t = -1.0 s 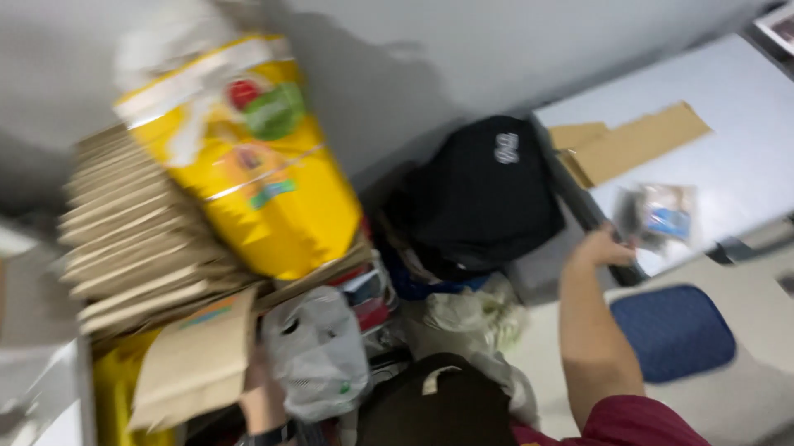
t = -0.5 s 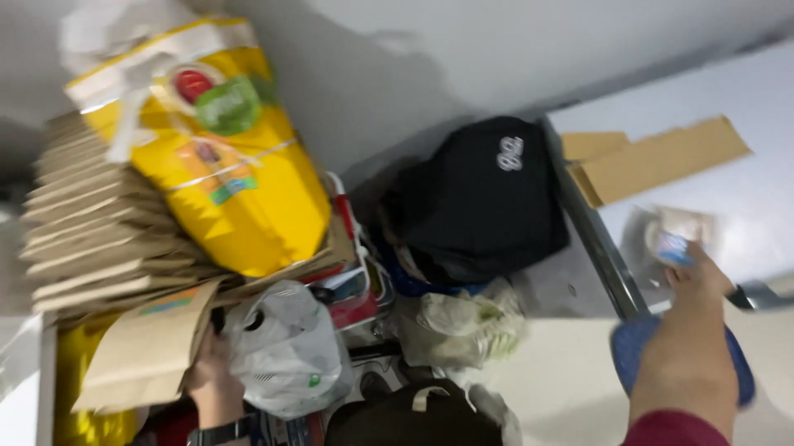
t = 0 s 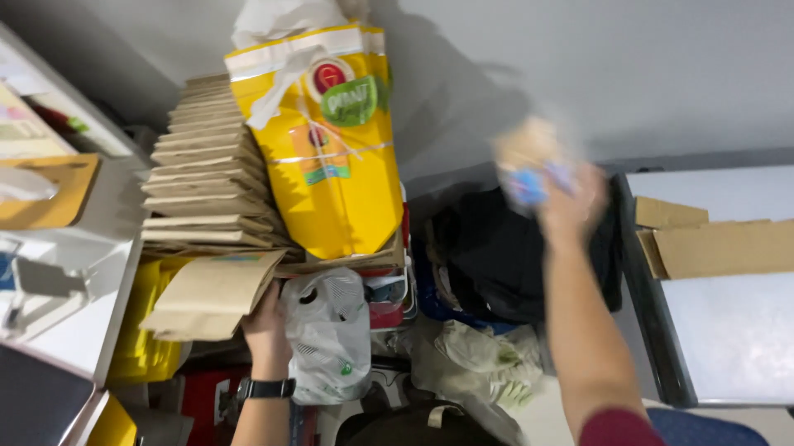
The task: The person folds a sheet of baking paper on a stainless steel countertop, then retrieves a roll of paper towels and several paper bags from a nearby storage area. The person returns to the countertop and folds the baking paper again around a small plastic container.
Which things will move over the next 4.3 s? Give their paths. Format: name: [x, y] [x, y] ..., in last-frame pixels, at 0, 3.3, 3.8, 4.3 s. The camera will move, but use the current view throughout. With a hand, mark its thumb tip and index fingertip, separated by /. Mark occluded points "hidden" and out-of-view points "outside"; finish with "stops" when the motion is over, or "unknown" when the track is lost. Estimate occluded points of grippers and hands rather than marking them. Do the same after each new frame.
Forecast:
long flat brown cardboard: [726, 248] [732, 278] [638, 219] [507, 137]
left hand: [269, 298]/[272, 288] [269, 290]/[276, 286] [270, 270]/[276, 284] [285, 278]/[270, 269]
right hand: [544, 173]/[573, 165] [690, 288]/[765, 306] unknown

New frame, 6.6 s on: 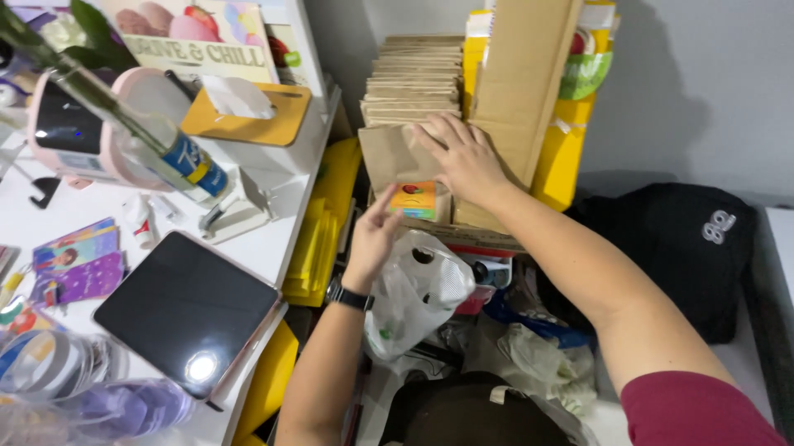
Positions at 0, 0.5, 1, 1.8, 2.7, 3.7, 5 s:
long flat brown cardboard: [524, 99] [524, 99] [524, 99] [524, 99] [505, 106] [504, 136] hidden
brown paper bag with colorful sticker: [404, 171] [408, 159] [414, 195] [400, 252] [400, 252] [400, 252] hidden
white plastic pack of tissue rolls: [414, 292] [392, 249] [350, 55] [386, 44] [377, 61] [377, 61] hidden
left hand: [399, 215]/[394, 185] [301, 170]/[277, 146] outside [369, 30]/[299, 11] [514, 214]/[515, 187] [483, 430]/[483, 420] outside
right hand: [440, 180]/[412, 130] [445, 193]/[434, 169] [478, 170]/[466, 127] [495, 149]/[501, 108] [516, 213]/[540, 197] [605, 394]/[596, 403] outside

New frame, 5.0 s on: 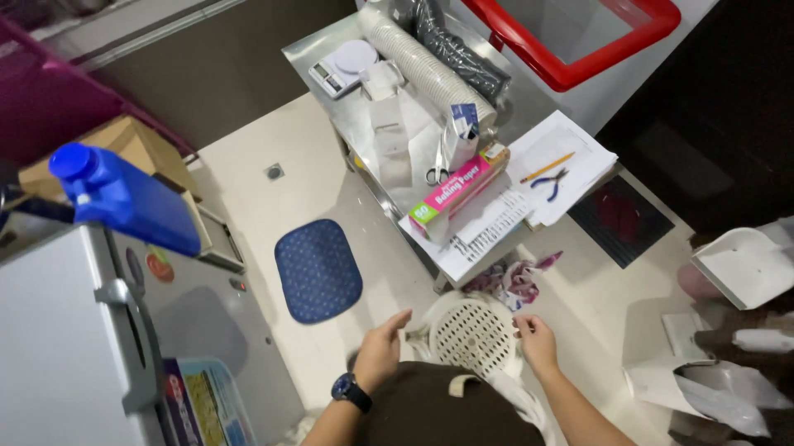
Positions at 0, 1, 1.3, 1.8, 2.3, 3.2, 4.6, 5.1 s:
small clear plastic container: [391, 140] [391, 140] [391, 140] [372, 95] [379, 79] [379, 80] [377, 61] [363, 36]
folded white baking paper sheet: [392, 151] [392, 151] [392, 151] [382, 106] [391, 96] [390, 98] [392, 80] [388, 48]
left hand: [394, 333]/[409, 312] [340, 163]/[336, 135] [345, 139]/[343, 109] [335, 65]/[354, 25] [337, 34]/outside [340, 22]/outside [339, 5]/outside [331, 2]/outside
right hand: [517, 318]/[512, 324] [357, 145]/[391, 130] [354, 125]/[394, 111] [353, 78]/[373, 45] [379, 45]/[380, 43] [398, 31]/[386, 40] [396, 22]/[384, 29] outside

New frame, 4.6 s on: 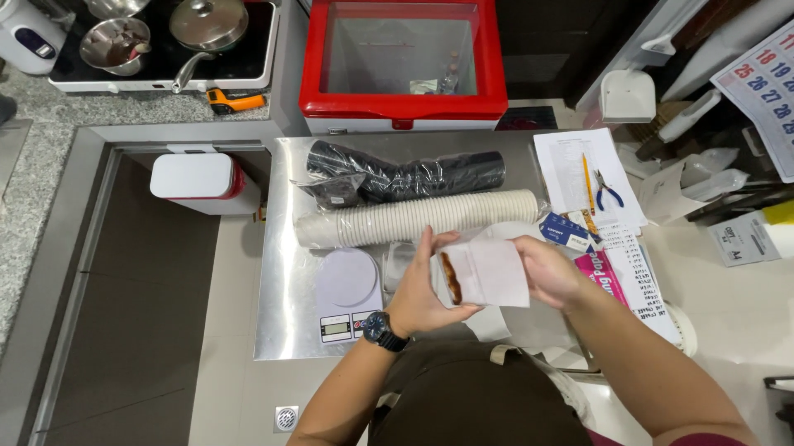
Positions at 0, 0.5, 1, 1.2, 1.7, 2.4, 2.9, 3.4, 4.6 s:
small clear plastic container: [462, 276] [439, 277] [438, 289] [432, 288] [442, 275] [444, 291] [440, 290] [447, 298] [450, 286]
folded white baking paper sheet: [486, 273] [460, 255] [451, 309] [446, 310] [454, 295] [456, 312] [440, 316] [450, 329] [472, 285]
left hand: [479, 304]/[423, 223] [478, 313]/[390, 277] [401, 261]/[434, 231] [390, 270]/[431, 232] [403, 245]/[451, 222] [409, 257]/[469, 239] [413, 253]/[480, 248] [430, 257]/[497, 259] [419, 269]/[464, 235]
right hand: [506, 243]/[483, 256] [485, 278]/[495, 246] [466, 275]/[457, 235] [549, 248]/[536, 233] [521, 301]/[521, 305] [568, 327]/[570, 335] [503, 344]/[469, 316] [464, 341]/[436, 318] [469, 332]/[462, 325]

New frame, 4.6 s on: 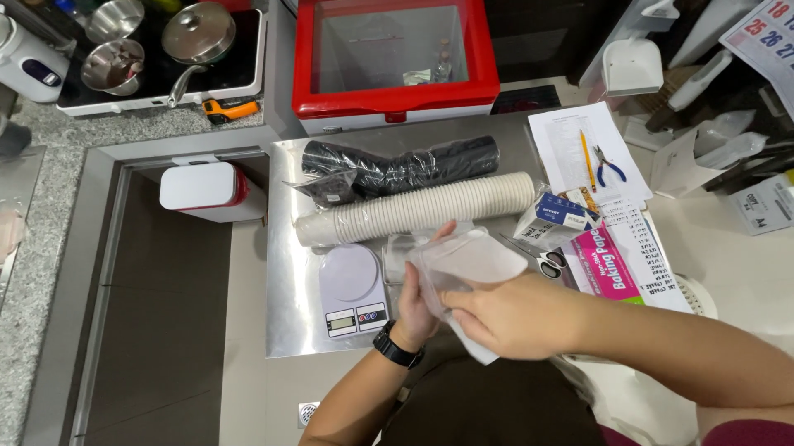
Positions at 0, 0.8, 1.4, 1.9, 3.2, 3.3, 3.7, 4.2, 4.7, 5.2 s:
small clear plastic container: [449, 275] [457, 275] [459, 275] [458, 286] [479, 304] [480, 300] [482, 293] [485, 296] stops
folded white baking paper sheet: [471, 273] [461, 247] [479, 270] [478, 274] [521, 308] [522, 304] [524, 297] [527, 301] stops
left hand: [404, 259]/[449, 223] [417, 269]/[441, 223] [416, 276]/[448, 227] [439, 311]/[444, 237] [483, 350]/[441, 252] [483, 346]/[447, 249] [485, 332]/[455, 241] [487, 335]/[460, 242] [488, 337]/[466, 245] [491, 336]/[468, 251]
right hand: [456, 317]/[452, 312] [463, 285]/[444, 277] [471, 325]/[445, 296] [479, 317]/[455, 309] [505, 324]/[500, 280] [506, 320]/[501, 276] [518, 319]/[509, 273] [511, 316]/[498, 269] [508, 305]/[490, 260] [500, 297]/[477, 255]

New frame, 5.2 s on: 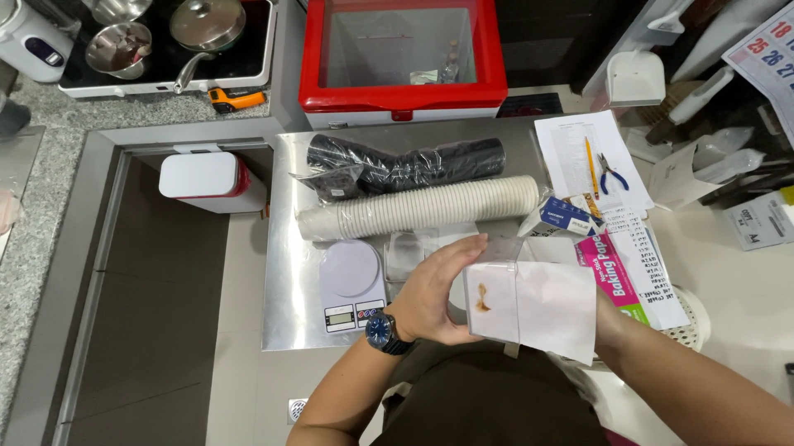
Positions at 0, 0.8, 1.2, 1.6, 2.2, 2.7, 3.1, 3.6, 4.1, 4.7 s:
small clear plastic container: [495, 299] [500, 307] [474, 290] [464, 295] [457, 325] [450, 328] [456, 319] [453, 305] [456, 300] [462, 280]
folded white baking paper sheet: [538, 307] [540, 318] [504, 291] [479, 296] [484, 351] [460, 358] [466, 341] [462, 335] [466, 321] [487, 267]
left hand: [498, 335]/[479, 249] [504, 340]/[493, 261] [466, 337]/[443, 245] [435, 342]/[444, 274] [419, 324]/[472, 270] [411, 309]/[473, 256] [407, 291]/[491, 266] [422, 268]/[509, 260] [425, 267]/[503, 252] [448, 322]/[437, 224]
right hand: [511, 296]/[488, 253] [516, 293]/[480, 258] [602, 338]/[550, 299] [675, 360]/[625, 320] [542, 292]/[475, 281] [510, 295]/[485, 301] [559, 326]/[486, 313] [492, 351]/[441, 328] [491, 327]/[435, 324] [500, 329]/[450, 293]

